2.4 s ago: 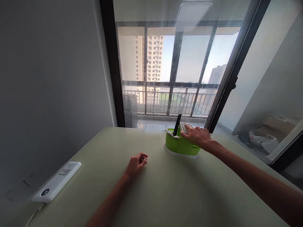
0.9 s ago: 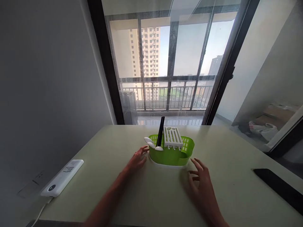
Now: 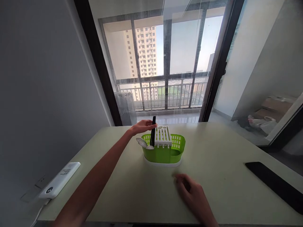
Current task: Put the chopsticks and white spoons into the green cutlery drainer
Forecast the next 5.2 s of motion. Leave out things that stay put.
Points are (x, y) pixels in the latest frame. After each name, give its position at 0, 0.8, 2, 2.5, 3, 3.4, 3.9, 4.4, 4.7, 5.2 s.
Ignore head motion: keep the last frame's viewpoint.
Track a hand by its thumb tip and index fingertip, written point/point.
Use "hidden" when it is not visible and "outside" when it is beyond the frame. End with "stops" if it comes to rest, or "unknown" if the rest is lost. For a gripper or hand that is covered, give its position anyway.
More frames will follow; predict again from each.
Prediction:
bunch of black chopsticks: (153, 133) (150, 131) (119, 125) (102, 170) (101, 173) (101, 174) (101, 174) (101, 175) (102, 175) (105, 180)
left hand: (157, 128)/(157, 125) (153, 120)/(152, 122) (113, 119)/(114, 120) (114, 151)/(112, 151) (117, 156)/(114, 155) (118, 152)/(117, 153) unknown

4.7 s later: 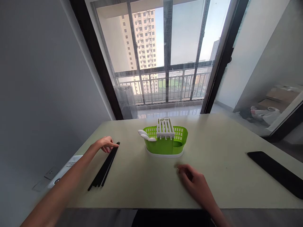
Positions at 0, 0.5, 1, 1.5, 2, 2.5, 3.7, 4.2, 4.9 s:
bunch of white spoons: (145, 136) (145, 136) (145, 136) (147, 137) (149, 137) (149, 132) (118, 123) (123, 151) (124, 154)
left hand: (121, 148)/(113, 149) (132, 126)/(132, 125) (149, 143)/(150, 127) (154, 143)/(154, 131) (157, 142)/(156, 139) (156, 136)/(154, 135) (118, 118)/(116, 122) (130, 142)/(123, 144) (133, 146)/(127, 147)

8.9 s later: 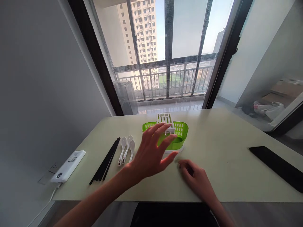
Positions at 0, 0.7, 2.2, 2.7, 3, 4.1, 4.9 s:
green cutlery drainer: (165, 134) (164, 133) (140, 120) (134, 121) (129, 123) (125, 124) (125, 124)
left hand: (174, 150)/(174, 136) (176, 150)/(180, 132) (136, 115)/(135, 108) (130, 115)/(127, 110) (125, 116)/(120, 112) (158, 172)/(159, 178) (157, 171)/(158, 177)

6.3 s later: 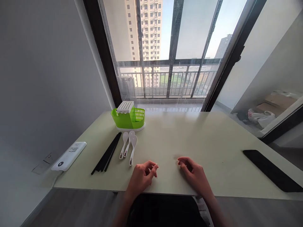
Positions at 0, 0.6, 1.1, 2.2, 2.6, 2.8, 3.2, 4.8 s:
left hand: (158, 166)/(158, 171) (158, 166)/(158, 172) (133, 156)/(134, 157) (113, 156)/(108, 152) (111, 156)/(107, 152) (112, 153)/(105, 147) (112, 151)/(108, 145) unknown

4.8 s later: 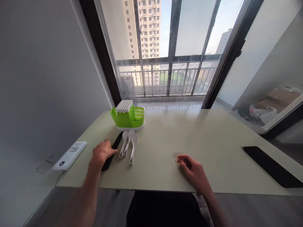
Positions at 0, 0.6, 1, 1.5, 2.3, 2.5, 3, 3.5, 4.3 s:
bunch of black chopsticks: hidden (109, 152) (109, 150) (152, 151) (161, 154) (160, 157) stops
bunch of white spoons: (128, 145) (128, 145) (128, 145) (128, 145) (128, 145) (128, 145) (128, 145) (131, 141) (142, 142)

